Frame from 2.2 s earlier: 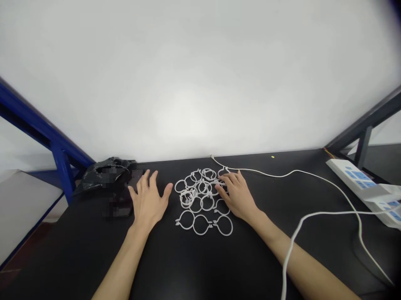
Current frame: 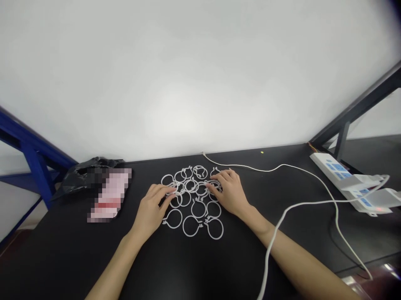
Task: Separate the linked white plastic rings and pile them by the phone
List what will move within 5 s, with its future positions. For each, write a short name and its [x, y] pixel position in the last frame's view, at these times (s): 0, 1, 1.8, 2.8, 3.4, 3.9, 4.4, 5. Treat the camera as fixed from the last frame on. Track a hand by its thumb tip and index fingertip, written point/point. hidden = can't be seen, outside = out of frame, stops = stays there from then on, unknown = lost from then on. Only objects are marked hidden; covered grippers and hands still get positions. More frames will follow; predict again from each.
white plastic ring: hidden [192, 205] [191, 209] hidden [142, 200] stops
white plastic ring: hidden hidden hidden hidden hidden [199, 213] [196, 213] [152, 187]
left hand: [174, 194]/[177, 191] [195, 215]/[194, 195] [192, 216]/[196, 202] [168, 194]/[168, 183] [185, 206]/[187, 201] [188, 210]/[189, 207] [187, 210]/[189, 206] [150, 191]/[147, 189]
right hand: [207, 185]/[211, 179] [201, 206]/[195, 202] [201, 210]/[197, 213] [210, 187]/[210, 185] [198, 211]/[197, 208] [194, 218]/[191, 203] [193, 222]/[189, 200] [198, 198]/[195, 192]

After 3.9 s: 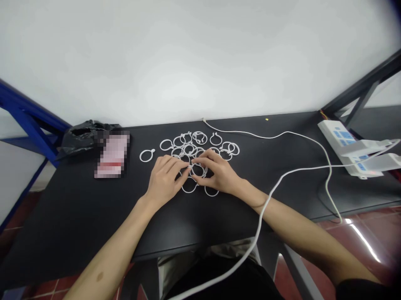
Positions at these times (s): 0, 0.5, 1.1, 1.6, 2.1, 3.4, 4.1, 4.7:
white plastic ring: [198, 169] [196, 169] [152, 149] [146, 149] [143, 148] stops
white plastic ring: hidden hidden hidden hidden [193, 159] [181, 153] [143, 146] [143, 146]
left hand: [188, 169]/[189, 166] [188, 169]/[190, 166] [150, 153]/[148, 152] [150, 153]/[148, 149] [184, 166]/[188, 158] [168, 158]/[174, 155] [177, 161]/[179, 151] [187, 167]/[190, 165]
right hand: [194, 175]/[191, 163] [193, 179]/[188, 160] [198, 161]/[195, 155] [199, 160]/[197, 159] [200, 157]/[196, 159] [191, 170]/[193, 147] [202, 163]/[200, 161] [191, 178]/[191, 161]

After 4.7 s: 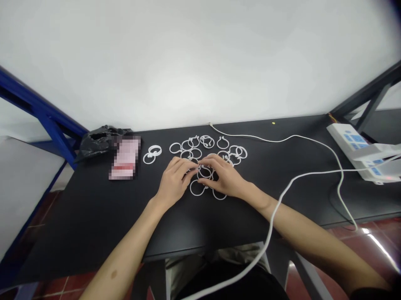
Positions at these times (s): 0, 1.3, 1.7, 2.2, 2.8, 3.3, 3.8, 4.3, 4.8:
white plastic ring: [204, 172] [150, 152] [150, 148] [150, 148] [150, 148] [150, 148] hidden hidden hidden
white plastic ring: hidden hidden hidden [203, 167] [203, 170] [197, 164] [156, 150] stops
white plastic ring: [175, 148] [175, 148] [175, 148] [175, 148] [175, 148] [175, 148] [175, 148] [165, 147] [166, 145]
left hand: [196, 170]/[199, 168] [151, 152]/[144, 146] [196, 169]/[196, 160] [195, 169]/[197, 167] [196, 170]/[197, 168] [187, 164]/[190, 162] [169, 154]/[169, 144] [178, 158]/[179, 156] [193, 169]/[197, 167]
right hand: [199, 181]/[199, 165] [220, 164]/[213, 160] [208, 167]/[208, 167] [202, 176]/[199, 161] [201, 178]/[198, 164] [199, 178]/[199, 155] [202, 172]/[199, 165] [204, 169]/[200, 161] [204, 173]/[198, 164]

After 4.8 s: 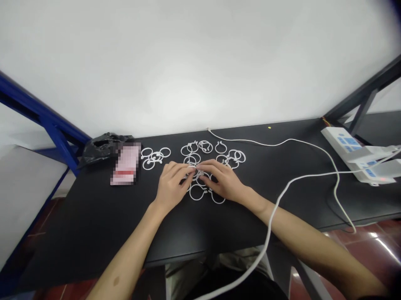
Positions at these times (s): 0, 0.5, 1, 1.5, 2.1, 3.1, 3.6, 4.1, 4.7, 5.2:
white plastic ring: [194, 172] [193, 172] [194, 173] [193, 173] [148, 160] [148, 160] [148, 160] hidden hidden hidden
white plastic ring: hidden hidden hidden hidden [191, 167] [194, 175] [194, 173] [159, 156] stops
left hand: [192, 173]/[195, 171] [195, 174]/[198, 173] [200, 179]/[198, 164] [197, 177]/[195, 164] [184, 169]/[184, 164] [190, 173]/[194, 167] [199, 180]/[197, 165] [166, 160]/[158, 146] [190, 172]/[189, 174] [194, 177]/[193, 177]

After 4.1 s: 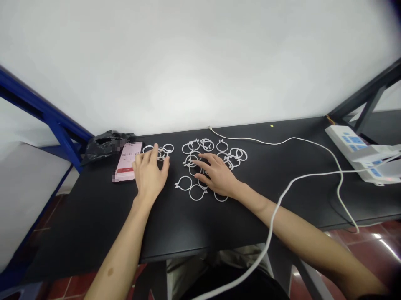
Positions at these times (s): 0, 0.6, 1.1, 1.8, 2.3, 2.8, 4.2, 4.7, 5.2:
white plastic ring: hidden [199, 167] [200, 171] [197, 169] [194, 173] [193, 173] [156, 154] [156, 154] hidden
left hand: [168, 157]/[160, 143] [191, 170]/[191, 171] [195, 174]/[194, 175] [190, 170]/[191, 170] [190, 169]/[194, 166] [195, 174]/[196, 164] [186, 167]/[186, 157] [200, 180]/[199, 164] [198, 178]/[198, 163]
right hand: [197, 175]/[193, 162] [202, 171]/[200, 163] [203, 169]/[203, 169] [207, 166]/[197, 157] [202, 173]/[192, 167] [203, 172]/[199, 170] [202, 174]/[199, 172] [202, 172]/[200, 170] [204, 171]/[200, 170]

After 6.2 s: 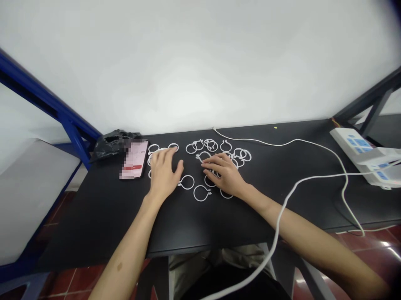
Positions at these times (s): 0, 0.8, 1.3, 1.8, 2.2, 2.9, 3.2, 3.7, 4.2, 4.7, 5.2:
white plastic ring: [205, 157] [200, 168] [199, 168] [197, 171] [161, 154] hidden hidden hidden hidden hidden hidden
white plastic ring: [187, 182] [187, 182] [187, 182] [187, 182] [187, 182] [201, 165] [199, 167] [196, 167] [197, 172] [198, 171] [168, 153]
white plastic ring: [200, 193] [200, 193] [200, 193] [200, 193] [201, 193] [205, 180] [204, 184] [197, 185] stops
left hand: [180, 160]/[179, 148] [201, 173]/[199, 174] [202, 174]/[202, 165] [204, 176]/[204, 164] [168, 156]/[163, 145] [196, 167]/[197, 157] [202, 171]/[200, 157] [203, 171]/[198, 160] [203, 174]/[199, 161] [204, 176]/[202, 161] [176, 157]/[168, 144]
right hand: [205, 171]/[201, 167] [206, 171]/[203, 167] [208, 169]/[203, 165] [207, 171]/[201, 166] [196, 197]/[191, 182] [203, 174]/[205, 170] [203, 177]/[205, 172] [202, 176]/[202, 171] [206, 173]/[201, 169] [208, 170]/[205, 170] [198, 191]/[194, 178]

